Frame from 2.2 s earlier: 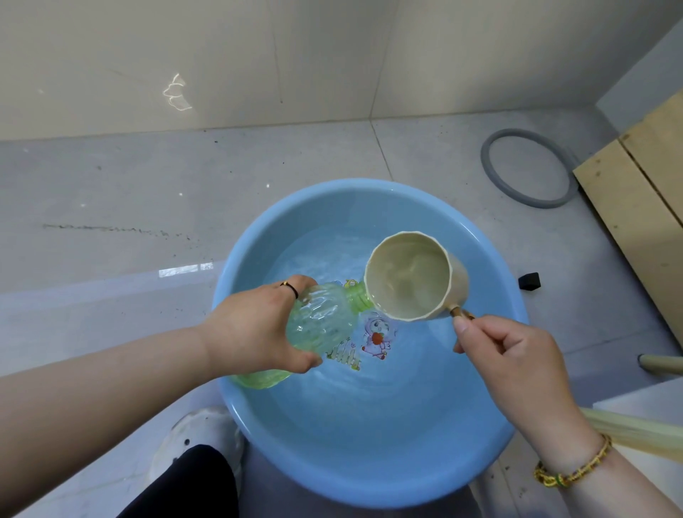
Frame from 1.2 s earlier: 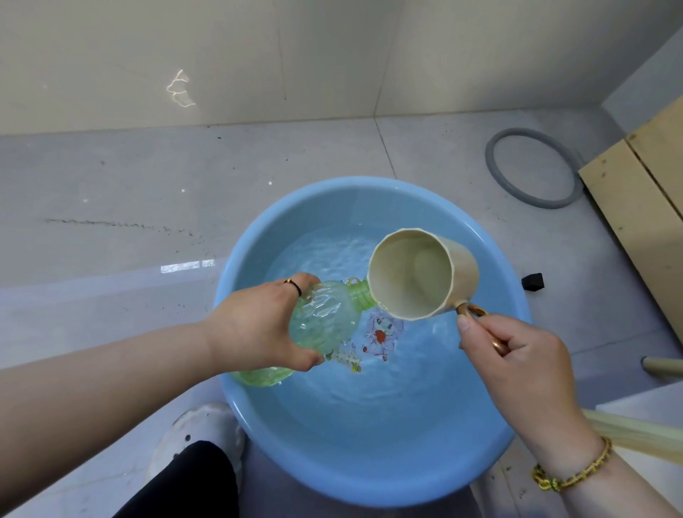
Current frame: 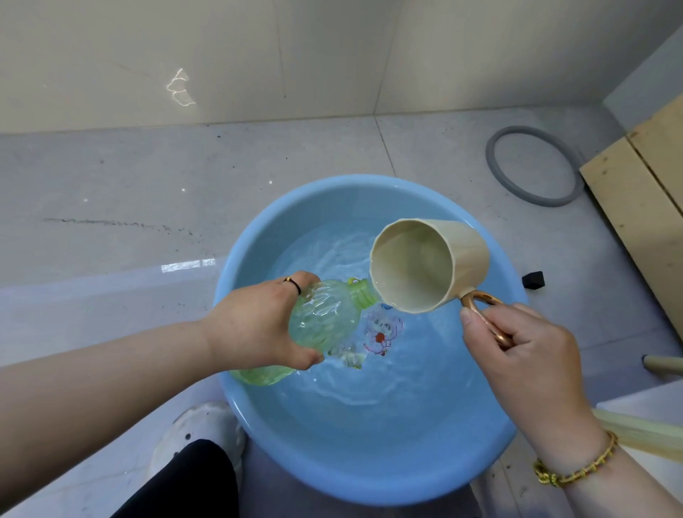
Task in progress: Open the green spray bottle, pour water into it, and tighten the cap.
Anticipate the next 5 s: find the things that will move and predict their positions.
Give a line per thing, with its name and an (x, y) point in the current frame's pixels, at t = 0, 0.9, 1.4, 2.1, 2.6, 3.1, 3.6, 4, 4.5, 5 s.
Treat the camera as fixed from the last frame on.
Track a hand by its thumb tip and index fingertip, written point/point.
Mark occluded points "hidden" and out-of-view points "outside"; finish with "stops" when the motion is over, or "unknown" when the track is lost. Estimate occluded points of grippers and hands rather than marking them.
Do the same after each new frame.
cream mug with copper handle: (429, 265) (428, 259) (427, 255) (427, 251) (427, 243) (434, 231) (440, 223) (441, 229) (451, 307) (447, 311)
left hand: (329, 344)/(324, 270) (329, 345)/(324, 269) (329, 346)/(324, 268) (328, 345)/(325, 269) (328, 347)/(325, 270) (334, 352)/(324, 272) (326, 355)/(328, 273) (329, 357)/(327, 273) stops
right hand: (464, 312)/(477, 346) (463, 305)/(481, 344) (463, 303)/(484, 344) (465, 300)/(484, 345) (462, 293)/(479, 337) (467, 290)/(481, 328) (470, 284)/(482, 319) (463, 296)/(468, 324) (458, 338)/(469, 366) (458, 331)/(475, 361)

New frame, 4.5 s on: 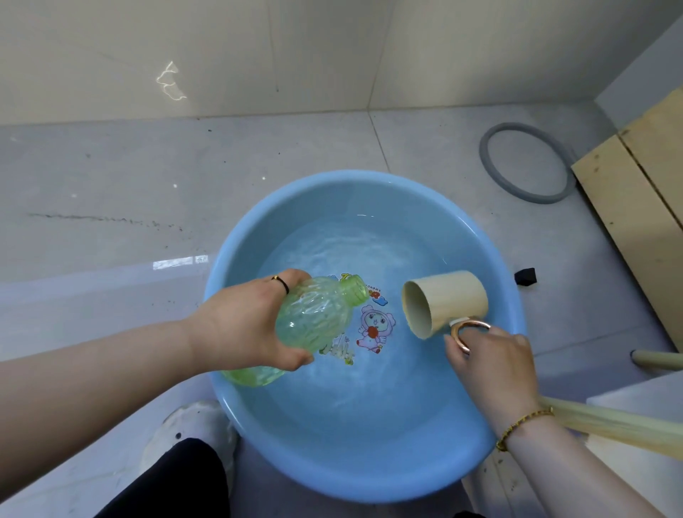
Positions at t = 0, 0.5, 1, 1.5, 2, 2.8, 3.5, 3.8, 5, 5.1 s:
cream mug with copper handle: (444, 303) (440, 308) (430, 245) (409, 254) (411, 252) (410, 248) (409, 243) (410, 237) (400, 232) (402, 231)
left hand: (324, 351)/(318, 269) (324, 355)/(318, 274) (315, 361)/(316, 275) (314, 367)/(317, 276) (313, 358)/(316, 274) (311, 359)/(314, 274) (309, 365)/(316, 277) (309, 366)/(316, 280) (310, 360)/(315, 279) (308, 366)/(315, 281)
right hand: (451, 335)/(462, 363) (451, 328)/(468, 357) (459, 302)/(461, 329) (448, 308)/(467, 348) (447, 309)/(464, 349) (444, 307)/(460, 347) (445, 302)/(461, 344) (447, 299)/(460, 342) (438, 294)/(450, 329) (439, 294)/(452, 333)

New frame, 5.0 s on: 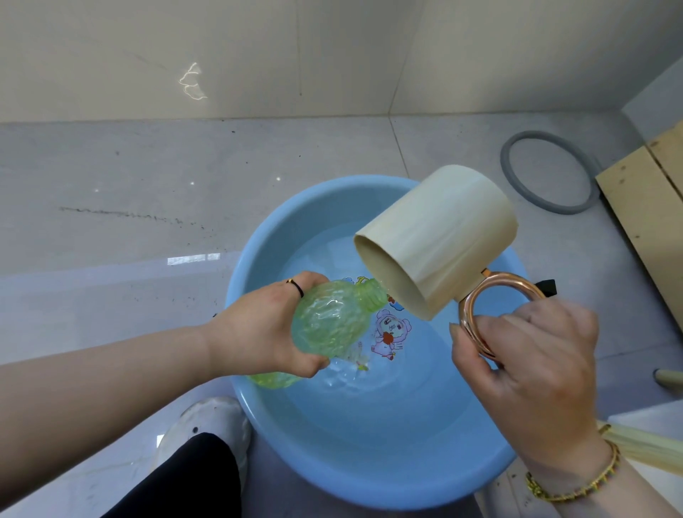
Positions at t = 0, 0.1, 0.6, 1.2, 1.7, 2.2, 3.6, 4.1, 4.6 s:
cream mug with copper handle: (437, 240) (438, 240) (445, 254) hidden hidden hidden hidden hidden hidden
left hand: (331, 362)/(336, 283) (330, 369)/(336, 285) (320, 359)/(321, 280) unknown
right hand: (465, 303)/(474, 339) (466, 304)/(476, 343) (472, 290)/(466, 336) unknown

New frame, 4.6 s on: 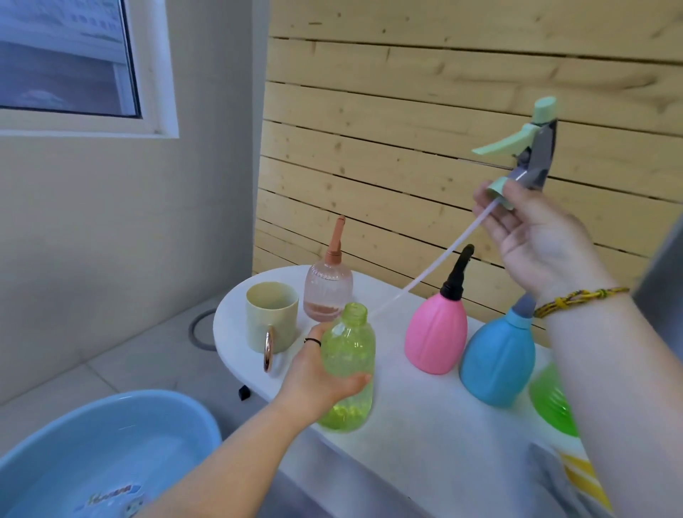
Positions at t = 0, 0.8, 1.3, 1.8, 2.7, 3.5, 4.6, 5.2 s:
translucent yellow-green spray bottle body: (347, 368) (345, 368) (344, 369) (342, 372) (342, 375) (341, 374) (344, 373) (383, 307)
gray and mint-green spray head: (530, 152) (373, 164) (350, 277) (338, 289) (339, 286) (334, 286) (343, 285) (391, 227)
left hand: (369, 368)/(342, 317) (370, 369)/(340, 315) (368, 372)/(340, 320) (362, 383)/(341, 318) (355, 391)/(341, 329) (354, 393)/(341, 331) (355, 405)/(341, 346) (348, 366)/(341, 336)
right hand: (501, 183)/(509, 179) (369, 207)/(374, 196) (347, 308)/(347, 291) (338, 321)/(344, 297) (332, 318)/(338, 296) (341, 318)/(335, 294) (329, 311)/(339, 316) (380, 240)/(395, 251)

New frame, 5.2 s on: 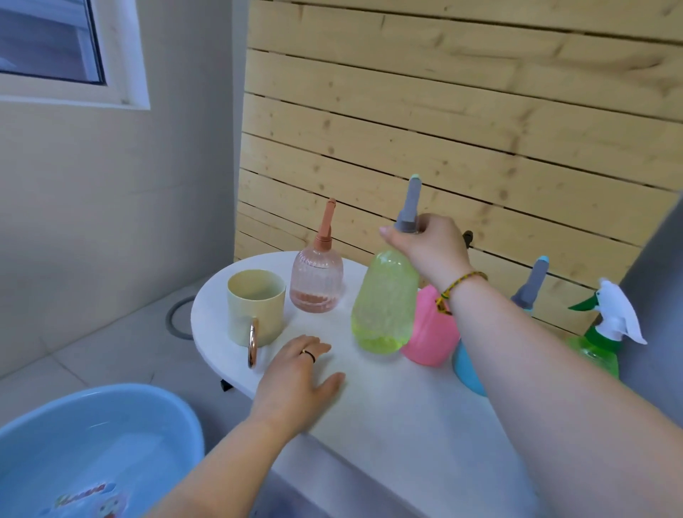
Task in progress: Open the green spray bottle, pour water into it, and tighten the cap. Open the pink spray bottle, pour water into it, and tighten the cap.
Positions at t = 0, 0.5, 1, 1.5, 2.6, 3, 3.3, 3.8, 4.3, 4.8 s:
translucent yellow-green spray bottle body: (385, 301) (373, 295) stops
gray and mint-green spray head: (409, 208) (395, 222) stops
bright pink spray bottle body: (431, 329) (431, 329) (431, 329) (432, 324) (381, 375) (370, 369) (371, 364) (340, 369) (279, 409) (187, 429)
black spray head: (467, 238) (467, 238) (467, 238) (458, 260) (423, 267) (394, 257) (397, 241) (370, 254) (469, 188) (370, 340)
left hand: (341, 361)/(333, 329) (346, 384)/(337, 394) (346, 377)/(338, 346) (354, 370)/(341, 344) (403, 411)/(363, 315) (384, 391)/(366, 323) (385, 380)/(363, 321) (364, 402)/(329, 312) (307, 412)/(289, 338) (219, 423)/(201, 349)
right hand: (378, 225)/(394, 238) (372, 232)/(380, 239) (380, 252)/(401, 237) (439, 275)/(459, 276) (373, 285)/(403, 303) (381, 280)/(396, 274) (384, 268)/(354, 275) (357, 291)/(350, 285) (447, 222)/(449, 218) (372, 363)/(378, 353)

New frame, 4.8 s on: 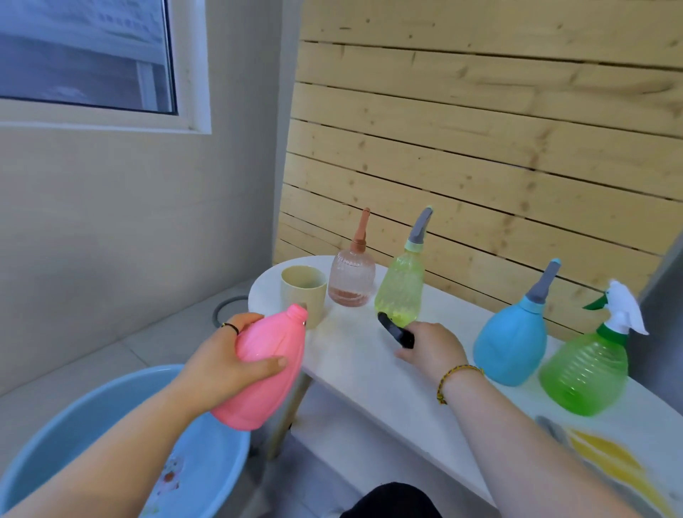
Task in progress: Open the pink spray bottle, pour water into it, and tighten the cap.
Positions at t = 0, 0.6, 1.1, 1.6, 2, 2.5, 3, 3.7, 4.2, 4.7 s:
cream mug with copper handle: (303, 293) (303, 293) (300, 294) (246, 277) (152, 340) (155, 440) (185, 431) (176, 439) (150, 437) (133, 429)
bright pink spray bottle body: (263, 368) (189, 381) (118, 399) (38, 441) (51, 486) (59, 505) (65, 510) stops
black spray head: (397, 331) (384, 349) (394, 344) (394, 344) hidden hidden hidden hidden hidden hidden
left hand: (287, 364)/(269, 316) (213, 378)/(203, 327) (145, 394)/(130, 347) (61, 420)/(65, 383) (62, 468)/(69, 428) (68, 488)/(77, 450) (76, 490)/(84, 457) stops
right hand: (399, 344)/(404, 337) (370, 332)/(376, 312) (292, 311)/(297, 327) (230, 293)/(226, 306) (153, 355)/(160, 367) (173, 445)/(176, 450) (182, 441)/(194, 448) (185, 441)/(195, 448) (173, 435)/(182, 443) (157, 430)/(175, 426)

